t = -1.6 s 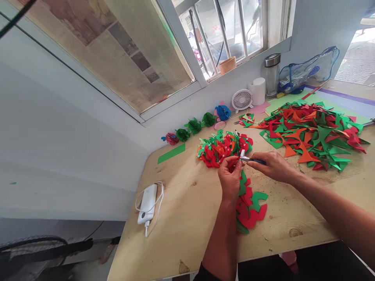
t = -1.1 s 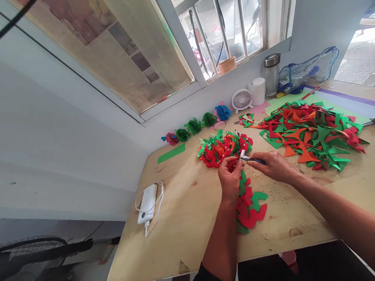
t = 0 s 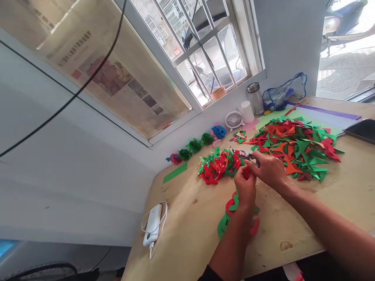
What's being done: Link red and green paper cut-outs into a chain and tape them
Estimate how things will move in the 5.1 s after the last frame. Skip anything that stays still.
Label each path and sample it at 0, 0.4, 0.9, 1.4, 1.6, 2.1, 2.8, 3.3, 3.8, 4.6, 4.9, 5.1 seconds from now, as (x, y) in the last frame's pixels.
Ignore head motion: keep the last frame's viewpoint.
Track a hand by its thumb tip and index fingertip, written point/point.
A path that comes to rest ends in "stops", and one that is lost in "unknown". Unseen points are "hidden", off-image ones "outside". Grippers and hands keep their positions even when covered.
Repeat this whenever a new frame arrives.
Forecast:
small blue-handled scissors: (251, 158) (249, 159) (241, 172) (239, 177) (239, 177) (244, 174) (253, 171) hidden hidden hidden hidden hidden
red paper cut-out: (246, 173) (239, 174) (225, 175) (222, 178) (222, 178) (218, 178) (225, 180) (228, 179) (229, 178) (229, 179) (228, 179) (226, 180)
left hand: (257, 167)/(253, 169) (247, 169)/(246, 170) (229, 173)/(230, 171) (228, 174)/(228, 178) (228, 175)/(227, 178) (223, 175)/(224, 177) (233, 179)/(232, 178) stops
right hand: (245, 161)/(252, 161) (244, 163)/(251, 161) (236, 177)/(244, 173) (234, 180)/(241, 175) (234, 181)/(241, 176) (239, 177)/(248, 175) (251, 174)/(256, 171) (243, 172)/(244, 175) (239, 177)/(239, 178) (241, 178)/(244, 180) stops

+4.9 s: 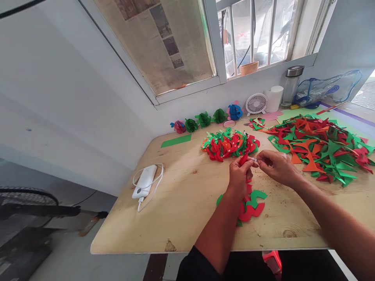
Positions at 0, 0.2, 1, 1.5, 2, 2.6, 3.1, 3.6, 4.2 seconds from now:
red paper cut-out: (244, 159) (242, 159) (254, 164) (257, 167) (256, 166) (254, 163) (257, 164) (256, 168) (258, 170)
left hand: (254, 160)/(253, 162) (252, 159)/(250, 160) (266, 168)/(265, 167) (261, 160)/(260, 161) (258, 160)/(260, 161) (254, 157)/(256, 159) (259, 160)/(261, 161) (252, 156)/(261, 159) (256, 158)/(262, 160)
right hand: (258, 162)/(259, 165) (260, 162)/(260, 165) (258, 158)/(255, 154) (260, 155)/(259, 150) (260, 155)/(259, 150) (259, 154)/(260, 150) (262, 153)/(260, 149) (263, 150)/(261, 150) (263, 149)/(260, 149)

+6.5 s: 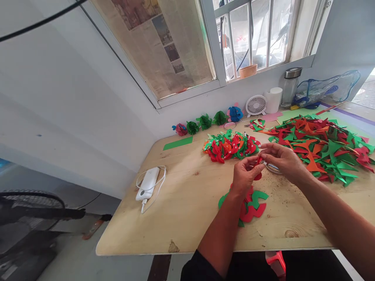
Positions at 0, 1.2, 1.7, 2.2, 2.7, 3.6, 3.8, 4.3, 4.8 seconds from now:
red paper cut-out: (257, 167) (256, 167) (256, 168) (254, 166) (254, 166) (249, 164) stops
left hand: (267, 165)/(262, 158) (264, 165)/(261, 165) (258, 159)/(256, 162) (256, 157)/(256, 162) (257, 160)/(256, 163) (251, 157)/(252, 161) (252, 158)/(253, 162) (253, 158)/(253, 165) (257, 160)/(255, 165)
right hand: (260, 154)/(259, 149) (258, 158)/(258, 151) (257, 158)/(257, 151) (257, 158)/(256, 152) (257, 159)/(256, 153) (255, 160)/(256, 165) (255, 161)/(258, 166) stops

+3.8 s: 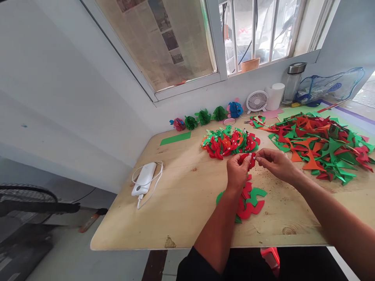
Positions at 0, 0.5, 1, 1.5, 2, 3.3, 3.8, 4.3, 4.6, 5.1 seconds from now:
right hand: (255, 159)/(257, 164) (256, 160)/(259, 164) (257, 160)/(258, 162) (257, 160)/(256, 162) (258, 162)/(256, 163) (257, 159)/(256, 161) (257, 157)/(258, 164) (261, 153)/(261, 152) (259, 155)/(257, 156) (257, 156)/(258, 159)

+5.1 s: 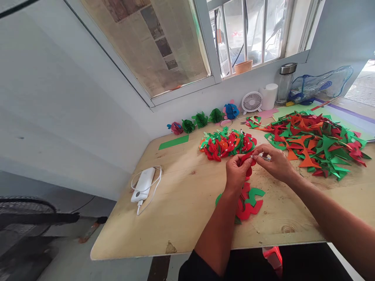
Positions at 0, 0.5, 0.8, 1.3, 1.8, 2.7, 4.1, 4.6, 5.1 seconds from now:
red paper cut-out: (249, 162) (251, 165) (253, 161) (253, 158) (254, 158) (252, 152) (245, 156) (244, 156) (247, 148)
left hand: (254, 157)/(251, 160) (256, 160)/(251, 157) (256, 160)/(250, 156) (257, 163)/(253, 159) (260, 166)/(257, 166) (250, 161)/(247, 161) (247, 156)/(243, 159) stops
right hand: (253, 156)/(254, 159) (254, 156)/(255, 159) (258, 151)/(259, 153) (259, 148)/(262, 151) (260, 147)/(264, 150) (258, 147)/(261, 149) (254, 155)/(253, 157) (252, 159)/(248, 157) (261, 145)/(259, 146)

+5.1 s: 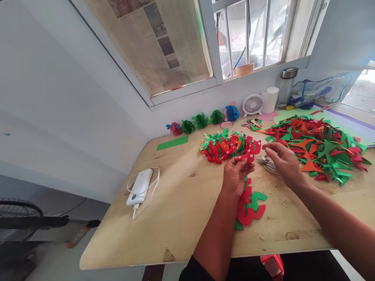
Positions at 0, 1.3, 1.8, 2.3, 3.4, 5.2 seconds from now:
red paper cut-out: (251, 151) (257, 164) (259, 160) (261, 162) (253, 153) hidden
left hand: (249, 158)/(245, 160) (260, 166)/(257, 169) (262, 166)/(259, 171) (258, 162)/(259, 170) (240, 157)/(240, 158) (238, 165)/(239, 162)
right hand: (265, 148)/(262, 149) (257, 156)/(253, 161) (260, 152)/(258, 162) (264, 150)/(263, 161) (252, 149)/(260, 157) (247, 173)/(245, 173)

